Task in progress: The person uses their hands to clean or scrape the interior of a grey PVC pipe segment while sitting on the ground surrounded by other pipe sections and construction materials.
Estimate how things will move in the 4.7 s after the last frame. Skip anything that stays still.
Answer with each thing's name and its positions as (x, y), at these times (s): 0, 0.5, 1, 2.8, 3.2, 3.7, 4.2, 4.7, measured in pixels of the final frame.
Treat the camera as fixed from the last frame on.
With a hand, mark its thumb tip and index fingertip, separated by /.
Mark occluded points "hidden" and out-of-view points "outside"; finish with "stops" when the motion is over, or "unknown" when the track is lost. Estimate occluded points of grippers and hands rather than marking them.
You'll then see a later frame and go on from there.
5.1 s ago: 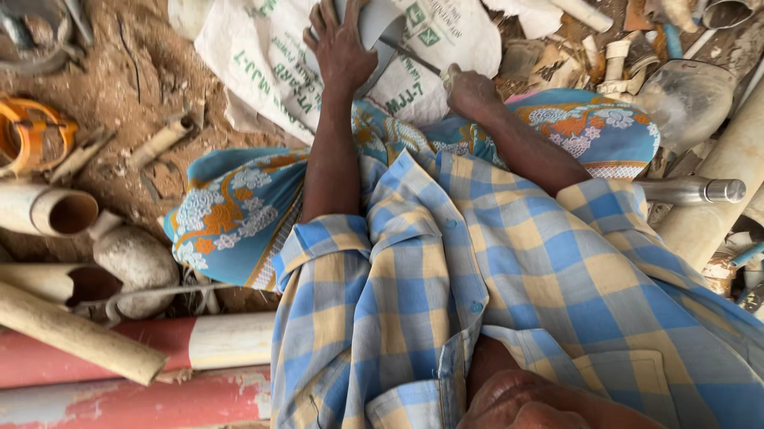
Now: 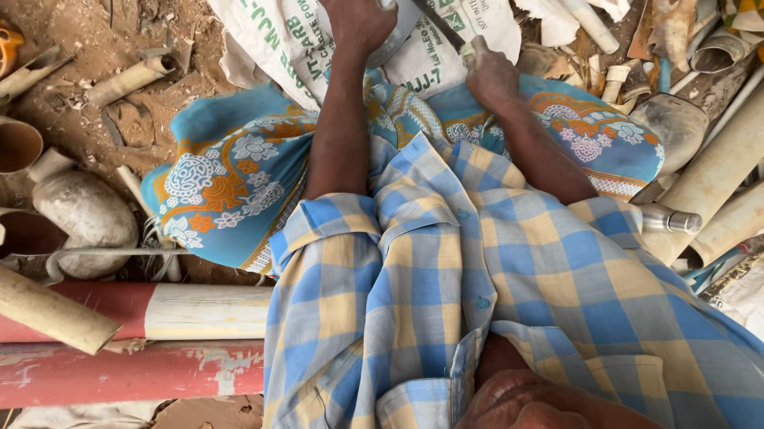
knife with cloth-wrapped handle: (456, 40) (434, 87) (441, 65) (439, 67) (410, 79) (409, 87) (426, 87) (407, 88)
right hand: (467, 62)/(472, 53) (451, 98)/(452, 90) (449, 80)/(452, 75) (449, 93)/(452, 88) (421, 103)/(427, 81) (433, 90)/(431, 78) (442, 93)/(443, 92) (425, 104)/(426, 101)

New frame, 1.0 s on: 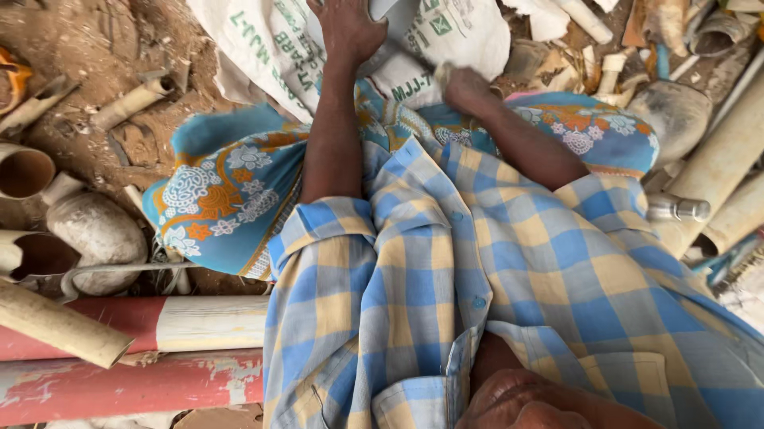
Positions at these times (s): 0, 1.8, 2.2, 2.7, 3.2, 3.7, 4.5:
knife with cloth-wrapped handle: (432, 68) (430, 70) (402, 83) (402, 91) (419, 90) (400, 92) (428, 55)
right hand: (441, 82)/(444, 77) (442, 94)/(445, 90) (413, 106)/(418, 84) (426, 93)/(423, 81) (434, 95)/(436, 94) (418, 106)/(420, 104) (434, 79)/(444, 78)

